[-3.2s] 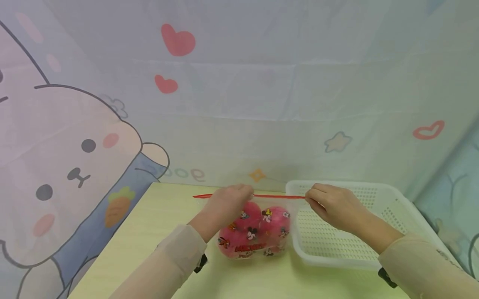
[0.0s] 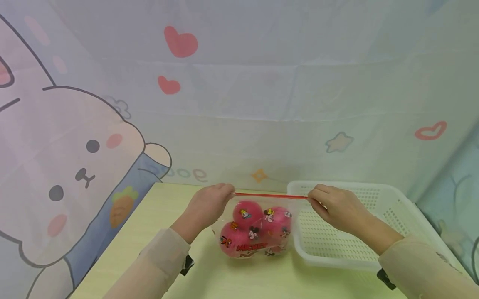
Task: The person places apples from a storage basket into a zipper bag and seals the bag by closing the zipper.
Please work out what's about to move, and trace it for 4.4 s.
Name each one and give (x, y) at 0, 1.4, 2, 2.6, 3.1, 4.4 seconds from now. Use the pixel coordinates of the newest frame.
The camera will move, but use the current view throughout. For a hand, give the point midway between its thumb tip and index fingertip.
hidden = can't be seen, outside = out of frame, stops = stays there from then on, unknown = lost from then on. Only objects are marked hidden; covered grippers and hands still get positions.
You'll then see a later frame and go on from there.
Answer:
left hand: (233, 193) (224, 193) (220, 192) (218, 192) (215, 192) (204, 192)

